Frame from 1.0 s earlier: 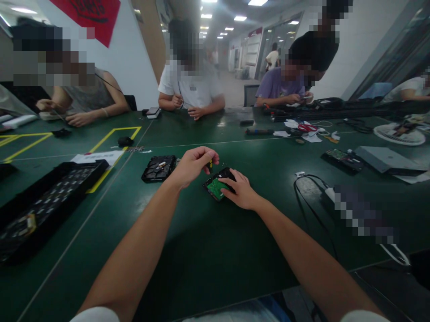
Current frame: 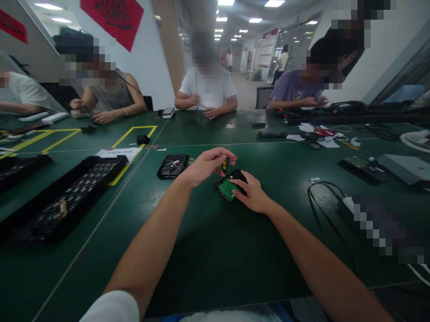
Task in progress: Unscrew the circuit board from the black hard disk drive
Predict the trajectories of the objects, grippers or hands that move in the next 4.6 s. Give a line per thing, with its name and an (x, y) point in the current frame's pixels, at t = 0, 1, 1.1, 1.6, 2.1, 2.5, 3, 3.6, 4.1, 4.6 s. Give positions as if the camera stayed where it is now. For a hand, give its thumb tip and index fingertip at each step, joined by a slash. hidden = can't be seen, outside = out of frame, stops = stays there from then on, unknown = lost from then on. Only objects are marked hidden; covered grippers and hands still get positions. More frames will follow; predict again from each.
left hand: (230, 156)/(234, 158) (233, 157)/(227, 158) (235, 159)/(230, 158) (233, 154)/(228, 157) (235, 158)/(232, 160) (226, 150)/(228, 157) (235, 159)/(230, 163) (234, 155)/(227, 160) (231, 150)/(232, 162) (235, 156)/(225, 160)

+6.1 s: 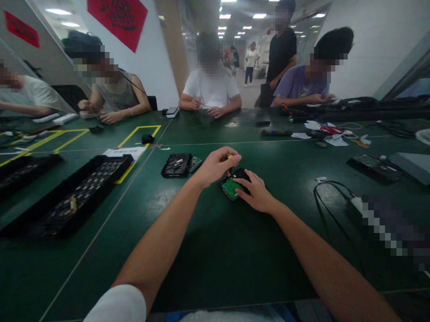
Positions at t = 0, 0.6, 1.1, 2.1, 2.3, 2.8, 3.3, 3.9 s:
left hand: (241, 157)/(239, 160) (235, 152)/(232, 155) (233, 153)/(230, 156) (235, 154)/(238, 156) (240, 158)/(232, 157) (238, 155)/(240, 160) (239, 156)/(238, 159) (234, 153)/(230, 157)

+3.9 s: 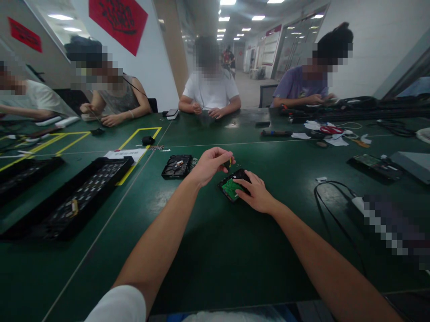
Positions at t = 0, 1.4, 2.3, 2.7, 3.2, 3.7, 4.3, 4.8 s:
left hand: (233, 153)/(230, 157) (238, 156)/(232, 157) (239, 155)/(235, 158) (237, 155)/(233, 160) (231, 152)/(234, 158) (235, 155)/(233, 161) (237, 155)/(231, 161) (236, 158)/(236, 164)
right hand: (238, 191)/(234, 180) (238, 191)/(234, 180) (238, 191)/(234, 180) (237, 191)/(234, 180) (237, 191)/(234, 180) (235, 194)/(235, 178) (252, 175)/(254, 171) (243, 177)/(248, 175)

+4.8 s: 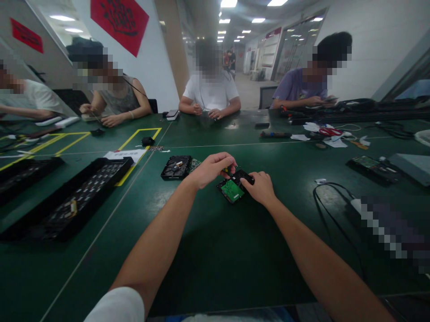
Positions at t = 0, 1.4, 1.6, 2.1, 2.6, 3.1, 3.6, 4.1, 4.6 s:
yellow and black screwdriver: (226, 169) (229, 161) (228, 163) (233, 161) (230, 161) (231, 163) (233, 161) (229, 161) (229, 161)
left hand: (235, 159)/(235, 166) (230, 150)/(233, 155) (234, 153)/(230, 158) (235, 153)/(237, 155) (238, 158)/(234, 153) (237, 156)/(233, 155) (233, 153)/(239, 151) (237, 158)/(238, 152) (235, 154)/(231, 155)
right hand: (243, 178)/(248, 176) (239, 185)/(245, 171) (239, 187)/(243, 173) (239, 188)/(240, 175) (239, 189)/(237, 179) stops

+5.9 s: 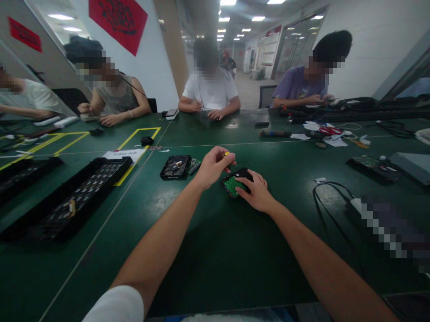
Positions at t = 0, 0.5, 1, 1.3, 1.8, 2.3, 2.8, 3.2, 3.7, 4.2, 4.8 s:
left hand: (236, 154)/(230, 156) (233, 151)/(229, 154) (233, 152)/(229, 154) (232, 152)/(229, 155) (231, 154)/(234, 153) (232, 158)/(236, 149) (230, 161)/(234, 149) (230, 160)/(231, 146) (232, 160)/(236, 146) (229, 156)/(235, 149) (231, 158)/(238, 153)

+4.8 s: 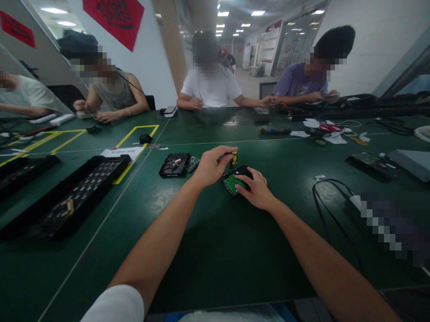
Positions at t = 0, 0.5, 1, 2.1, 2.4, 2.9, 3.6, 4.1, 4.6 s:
left hand: (231, 155)/(238, 150) (230, 154)/(236, 148) (238, 158)/(230, 153) (231, 154)/(233, 149) (232, 155)/(236, 147) (231, 155)/(238, 146) (234, 157)/(236, 149) stops

